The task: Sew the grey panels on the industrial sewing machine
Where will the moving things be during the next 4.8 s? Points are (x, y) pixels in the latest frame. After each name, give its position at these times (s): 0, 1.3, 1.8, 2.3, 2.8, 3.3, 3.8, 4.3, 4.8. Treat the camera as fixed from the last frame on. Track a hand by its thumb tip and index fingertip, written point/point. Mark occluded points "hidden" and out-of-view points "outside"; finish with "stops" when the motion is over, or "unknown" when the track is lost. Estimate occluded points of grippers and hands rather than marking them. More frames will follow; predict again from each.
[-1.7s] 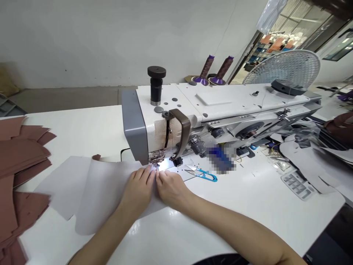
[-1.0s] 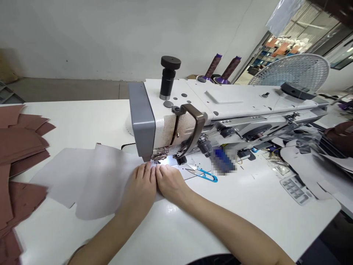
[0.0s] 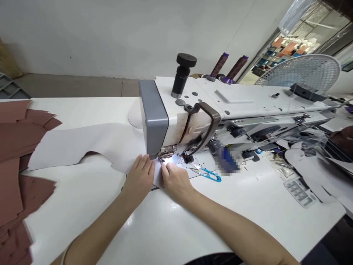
grey panel with brown reverse: (105, 144) (107, 128) (108, 126) (92, 157) (92, 155) (91, 155) (91, 154) (91, 151) (71, 169)
left hand: (150, 172)/(156, 164) (150, 170)/(157, 162) (148, 168)/(155, 161) (148, 172)/(154, 168) (149, 170)/(158, 166) (148, 170)/(158, 165) (148, 166)/(156, 161) (137, 161)/(145, 156) unknown
right hand: (165, 172)/(162, 169) (165, 172)/(162, 169) (165, 171)/(163, 171) (164, 170)/(163, 170) (163, 164)/(161, 165) (164, 171)/(161, 166) stops

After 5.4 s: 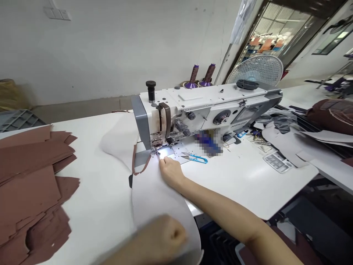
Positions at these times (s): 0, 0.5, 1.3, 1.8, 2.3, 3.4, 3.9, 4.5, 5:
grey panel with brown reverse: (160, 202) (161, 207) (158, 203) (156, 203) (156, 202) (155, 196) (154, 190) (150, 180) (147, 170)
left hand: (182, 228)/(175, 241) (153, 173)/(158, 162) (151, 166)/(155, 157) (151, 167)/(155, 159) (151, 168)/(156, 159) (150, 166)/(155, 159) (151, 166)/(155, 159) (152, 166)/(156, 158) (151, 163)/(156, 158)
right hand: (163, 164)/(161, 165) (161, 164)/(160, 166) (161, 162)/(159, 164) (162, 164)/(160, 166) (162, 164)/(160, 166) (160, 164)/(158, 163) (159, 163)/(157, 163) (160, 162)/(159, 164) (162, 161)/(161, 156)

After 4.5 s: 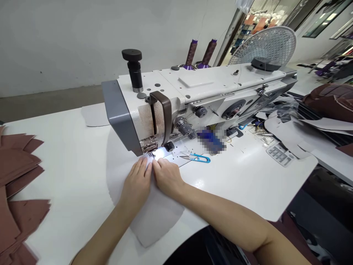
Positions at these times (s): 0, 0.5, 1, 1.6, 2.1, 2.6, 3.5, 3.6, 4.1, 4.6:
grey panel with brown reverse: (145, 191) (140, 180) (137, 176) (129, 166) (125, 159) (123, 155) (122, 150) (122, 150) (127, 135) (127, 134)
left hand: (146, 174)/(151, 163) (144, 171)/(150, 162) (148, 170)/(154, 163) (147, 167)/(153, 159) (144, 167)/(153, 159) (145, 168)/(153, 160) (141, 168)/(149, 158) (140, 167)/(149, 157) (140, 166)/(147, 156) (143, 167)/(145, 157)
right hand: (156, 168)/(155, 169) (158, 166)/(156, 159) (159, 169)/(158, 170) (157, 167)/(154, 167) (158, 167)/(155, 167) (158, 167)/(155, 168) (157, 167)/(154, 168) (158, 167)/(154, 167) (155, 166)/(153, 164) (151, 168)/(150, 164)

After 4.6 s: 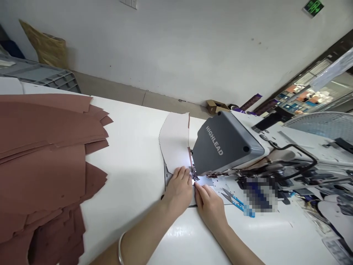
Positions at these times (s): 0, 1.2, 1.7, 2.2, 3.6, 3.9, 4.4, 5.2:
grey panel with brown reverse: (175, 144) (186, 136) stops
grey panel with brown reverse: (41, 132) (41, 132) outside (73, 168) (164, 188) (153, 179) (143, 177) (140, 182)
left hand: (189, 184)/(191, 175) (165, 162)/(167, 159) outside (36, 161)/(49, 151) (198, 231)/(200, 232) (192, 203)/(199, 198) (191, 192)/(195, 191) (189, 192)/(199, 186)
right hand: (198, 190)/(194, 184) (199, 199)/(194, 201) (197, 200)/(191, 198) (198, 208)/(189, 201) unknown

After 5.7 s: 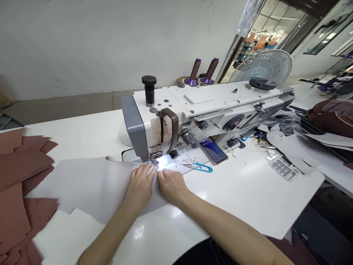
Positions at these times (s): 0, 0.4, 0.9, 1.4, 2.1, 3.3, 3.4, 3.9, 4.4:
grey panel with brown reverse: (102, 188) (101, 185) (100, 185) (100, 185) (99, 183) (98, 154) (98, 153) (97, 146) (97, 143)
right hand: (163, 177)/(161, 180) (162, 176)/(160, 178) (161, 173)/(160, 176) (160, 179)/(156, 178) (159, 174)/(157, 175) (161, 174)/(159, 174) (161, 174)/(160, 174) (160, 175)/(157, 172) (160, 173)/(156, 170)

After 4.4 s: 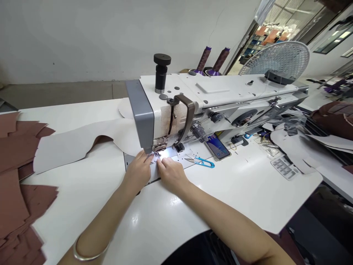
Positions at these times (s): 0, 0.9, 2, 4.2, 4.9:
grey panel with brown reverse: (97, 132) (96, 145) (96, 162) (159, 226) (157, 221)
right hand: (161, 166)/(158, 163) (160, 164)/(158, 161) (161, 164)/(158, 161) (166, 174)/(161, 174) (164, 171)/(160, 172)

